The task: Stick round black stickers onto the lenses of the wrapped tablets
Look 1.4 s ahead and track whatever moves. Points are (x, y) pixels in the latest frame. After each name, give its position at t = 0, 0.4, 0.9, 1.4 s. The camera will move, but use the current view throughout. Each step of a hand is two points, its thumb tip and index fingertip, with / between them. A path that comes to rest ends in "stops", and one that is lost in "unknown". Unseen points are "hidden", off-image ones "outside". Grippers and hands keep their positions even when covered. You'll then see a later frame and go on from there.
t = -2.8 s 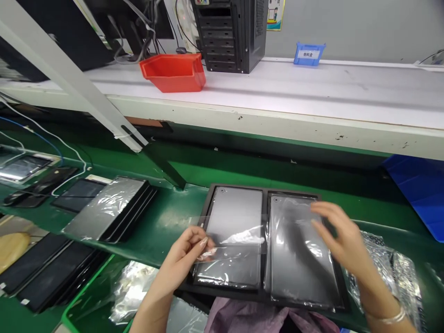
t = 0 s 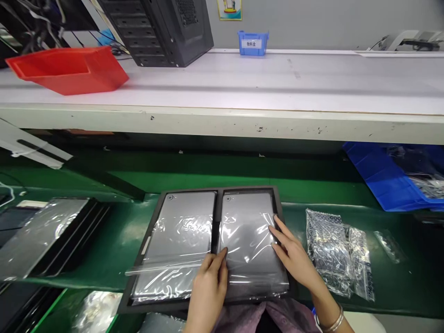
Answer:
clear plastic tablet wrap: (251, 252) (252, 245) stops
left hand: (222, 261)/(228, 250) (218, 266)/(221, 252) (230, 260)/(234, 236) (255, 250)/(260, 226)
right hand: (274, 243)/(267, 225) (278, 240)/(271, 221) (261, 252)/(252, 231) (335, 237)/(340, 231)

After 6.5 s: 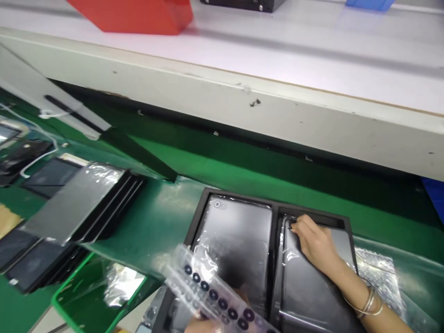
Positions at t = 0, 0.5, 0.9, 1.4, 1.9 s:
clear sheet of round black stickers: hidden hidden hidden (147, 299) (179, 293)
right hand: (299, 228)/(292, 234) (251, 218)/(251, 227) (218, 204)/(218, 214) (216, 202)/(215, 211) (214, 203)/(216, 211)

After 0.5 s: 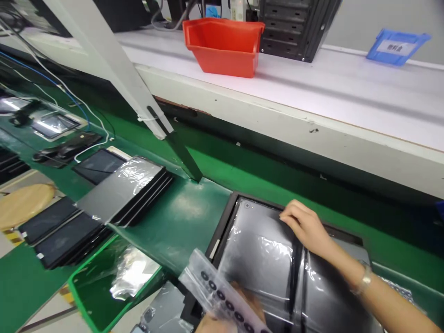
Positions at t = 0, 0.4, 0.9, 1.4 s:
clear sheet of round black stickers: hidden hidden (196, 272) (229, 266)
right hand: (282, 217)/(282, 225) (250, 203)/(249, 212) (248, 201)/(247, 209) (246, 202)/(247, 209)

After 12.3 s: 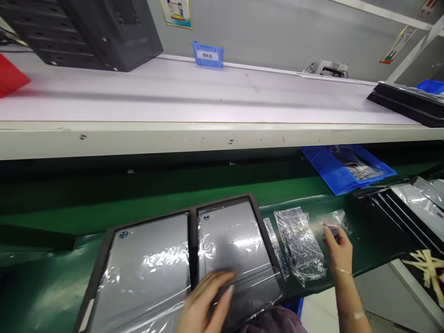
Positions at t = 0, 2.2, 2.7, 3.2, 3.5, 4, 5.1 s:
small clear plastic bag: (334, 225) (192, 297) (180, 287) (174, 288) hidden hidden hidden
round black sticker: hidden hidden (241, 237) (202, 222) stops
left hand: (228, 293)/(237, 277) (192, 284)/(199, 272) (177, 301)/(157, 276) (169, 304)/(174, 274) (173, 306)/(187, 308) (181, 264)/(200, 246) (202, 246)/(200, 243)

